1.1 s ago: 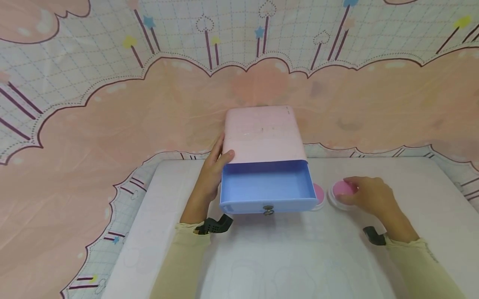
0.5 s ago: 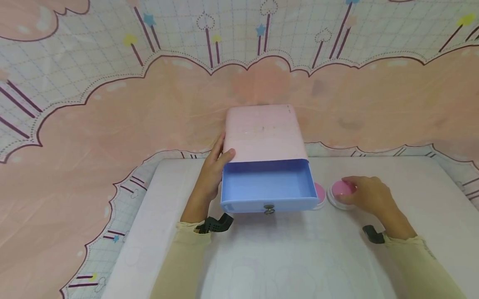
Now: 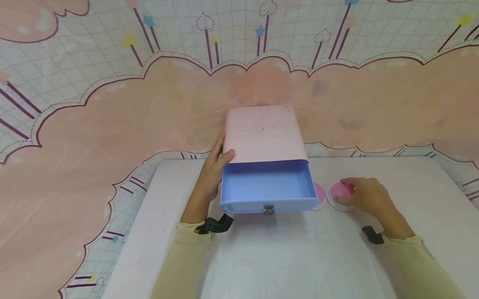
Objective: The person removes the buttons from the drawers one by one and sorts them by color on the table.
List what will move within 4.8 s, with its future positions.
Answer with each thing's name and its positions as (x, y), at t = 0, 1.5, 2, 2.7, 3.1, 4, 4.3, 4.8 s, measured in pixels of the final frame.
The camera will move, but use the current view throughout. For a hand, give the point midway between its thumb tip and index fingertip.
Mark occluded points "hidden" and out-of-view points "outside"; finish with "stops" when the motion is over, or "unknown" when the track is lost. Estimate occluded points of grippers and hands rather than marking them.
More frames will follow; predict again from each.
blue drawer: (269, 189) (269, 189) (269, 189) (268, 190) (268, 189) (266, 183) (265, 181) (265, 177)
right hand: (333, 191) (333, 182) (323, 182) (308, 199) (305, 202) (300, 188) (298, 183) (296, 175)

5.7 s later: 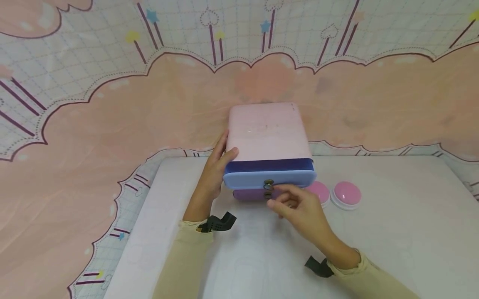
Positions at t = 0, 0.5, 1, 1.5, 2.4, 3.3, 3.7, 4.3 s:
blue drawer: (269, 175) (269, 175) (270, 170) stops
right hand: (265, 197) (261, 193) (262, 185) (260, 181) (259, 178) (266, 188) (263, 192) (259, 193)

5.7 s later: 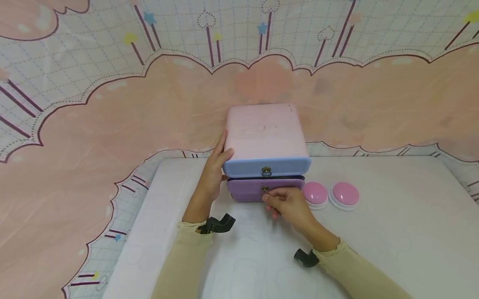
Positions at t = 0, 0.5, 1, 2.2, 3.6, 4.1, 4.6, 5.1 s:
purple drawer: (265, 188) (265, 189) (266, 196) (268, 204) stops
right hand: (259, 199) (259, 204) (260, 215) (263, 229) (281, 215) (285, 193) (275, 193) (272, 193)

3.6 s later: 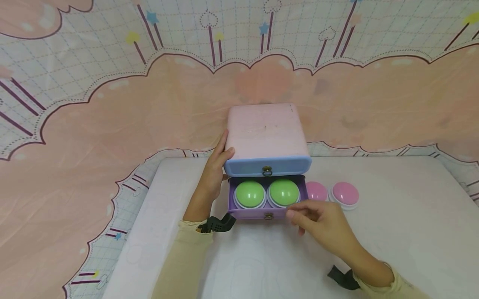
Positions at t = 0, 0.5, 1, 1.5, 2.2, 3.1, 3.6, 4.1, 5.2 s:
green button: (284, 193) (284, 193) (282, 194) (282, 193) (283, 191) (284, 191) (285, 187) (287, 186) (297, 186)
right hand: (282, 214) (286, 192) (276, 192) (272, 193) (272, 193) (276, 193) (280, 191) (284, 189) (293, 188)

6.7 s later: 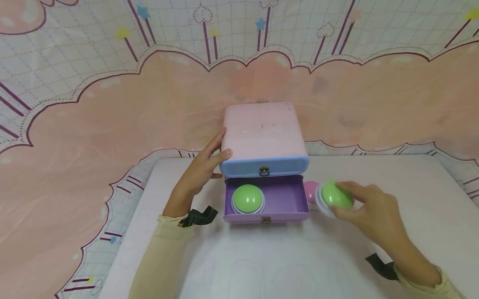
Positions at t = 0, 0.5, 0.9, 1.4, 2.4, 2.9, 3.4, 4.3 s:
green button: (335, 199) (331, 213) (328, 220) (324, 223) stops
right hand: (329, 196) (324, 212) (319, 219) (316, 222) (313, 223) (313, 204) (291, 191) (241, 196)

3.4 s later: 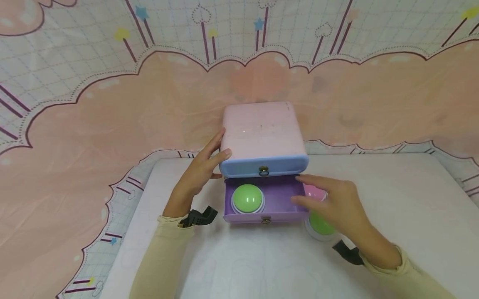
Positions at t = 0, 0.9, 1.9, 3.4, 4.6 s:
green button: (248, 199) (247, 198) (245, 199) (273, 195) (285, 191)
right hand: (291, 190) (241, 196) (234, 198) (261, 195) (277, 187)

